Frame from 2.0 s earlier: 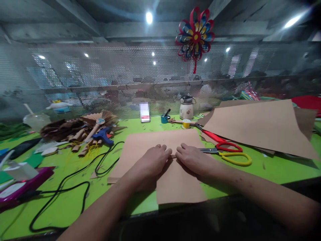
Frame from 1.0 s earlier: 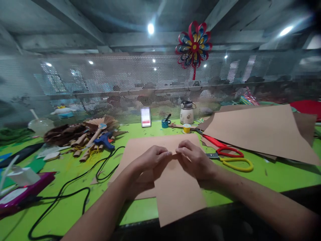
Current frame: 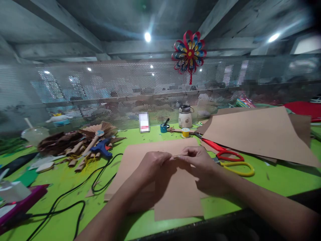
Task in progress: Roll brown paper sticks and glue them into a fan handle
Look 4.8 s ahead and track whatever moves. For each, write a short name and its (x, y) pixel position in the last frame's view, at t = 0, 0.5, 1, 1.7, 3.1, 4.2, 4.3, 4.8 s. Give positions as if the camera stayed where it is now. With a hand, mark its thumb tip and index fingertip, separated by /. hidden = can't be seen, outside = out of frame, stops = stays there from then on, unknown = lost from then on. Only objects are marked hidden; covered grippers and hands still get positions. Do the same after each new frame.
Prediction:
partly pleated brown paper strip: (178, 187) (176, 185) (179, 190) (181, 191) (183, 189) (182, 182) (182, 182) (184, 189)
left hand: (172, 162)/(170, 165) (167, 162)/(166, 168) (173, 160)/(171, 168) (172, 158)/(172, 165) (169, 162)/(168, 168) (167, 157)/(161, 166) (167, 155)/(161, 166) (170, 160)/(163, 171)

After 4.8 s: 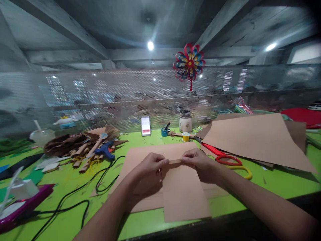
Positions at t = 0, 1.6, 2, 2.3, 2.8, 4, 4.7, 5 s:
partly pleated brown paper strip: (184, 190) (182, 193) (183, 184) (185, 190) (187, 188) (181, 196) stops
left hand: (170, 162)/(164, 172) (176, 165)/(174, 170) (172, 161)/(171, 166) (179, 170)/(181, 174) (170, 154)/(175, 163) (169, 170)/(170, 173) (167, 171)/(168, 174) (166, 173)/(164, 175)
right hand: (181, 161)/(184, 164) (180, 163)/(184, 166) (192, 155)/(179, 149) (189, 176)/(179, 172) (183, 164)/(182, 170) (178, 169)/(179, 172) (182, 170)/(182, 175) (184, 172)/(186, 177)

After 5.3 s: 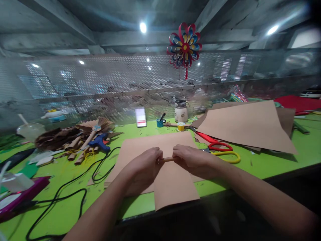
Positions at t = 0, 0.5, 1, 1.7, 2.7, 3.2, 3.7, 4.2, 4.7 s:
partly pleated brown paper strip: (174, 182) (155, 195) (161, 190) (172, 182) (172, 181) (172, 177) (175, 178) (173, 179) (171, 175)
left hand: (163, 162)/(159, 164) (163, 164)/(162, 168) (157, 160)/(157, 161) unknown
right hand: (179, 160)/(180, 164) (181, 158)/(182, 163) (174, 160)/(172, 159) (174, 160)/(174, 163) (173, 155)/(172, 159) (176, 147)/(170, 141) (172, 150)/(177, 152) (170, 152)/(178, 156) (171, 144)/(169, 154)

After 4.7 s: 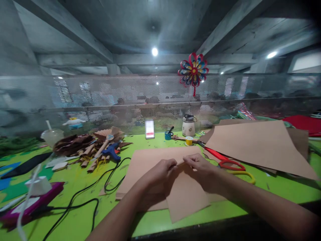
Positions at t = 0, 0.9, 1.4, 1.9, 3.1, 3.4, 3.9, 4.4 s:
partly pleated brown paper strip: (185, 190) (185, 185) (183, 187) (185, 177) (185, 178) (180, 185) (183, 181) (179, 184)
left hand: (178, 171)/(177, 174) (178, 163)/(176, 167) (180, 164)/(178, 168) (173, 164)/(172, 170) (180, 162)/(178, 165) (178, 161)/(175, 166) (175, 165)/(172, 168) (174, 165)/(170, 169)
right hand: (185, 158)/(182, 168) (179, 151)/(181, 159) (178, 157)/(180, 163) (182, 151)/(181, 155) (180, 152)/(182, 157) (175, 157)/(177, 161) (179, 153)/(184, 158) (180, 160)/(184, 163)

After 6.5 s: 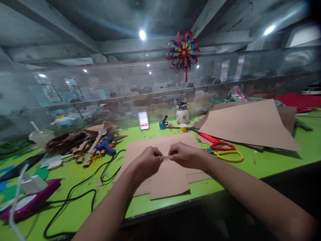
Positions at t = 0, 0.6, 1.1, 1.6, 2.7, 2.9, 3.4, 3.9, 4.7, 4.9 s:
partly pleated brown paper strip: (169, 177) (171, 177) (170, 177) (170, 177) (171, 175) (169, 174) (171, 166) (173, 168) (176, 170) (174, 167)
left hand: (163, 160)/(164, 160) (159, 162)/(161, 163) (157, 164)/(159, 163) (160, 163)/(161, 166) (168, 151)/(159, 158) (167, 154)/(160, 161) (165, 149)/(161, 155) (169, 150)/(164, 156) (170, 155)/(166, 161) (168, 152)/(160, 158)
right hand: (172, 160)/(171, 161) (172, 159)/(172, 161) (175, 160)/(176, 162) (178, 161)/(177, 164) (177, 158)/(174, 157) (176, 160)/(173, 159) (168, 143)/(173, 149) (170, 146)/(178, 148) (174, 152)/(179, 154) (173, 148)/(179, 150)

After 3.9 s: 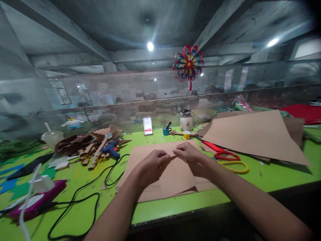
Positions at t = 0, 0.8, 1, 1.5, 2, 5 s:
partly pleated brown paper strip: (177, 175) (179, 178) (178, 175) (178, 177) (176, 168) (171, 179)
left hand: (173, 156)/(167, 163) (174, 162)/(169, 168) (171, 159)/(164, 165) (171, 160)/(163, 164) (168, 152)/(161, 159) (164, 167)/(164, 168)
right hand: (174, 152)/(182, 155) (177, 159)/(182, 161) (177, 155)/(182, 158) (175, 159)/(182, 163) (176, 154)/(185, 155) (175, 166)/(175, 168)

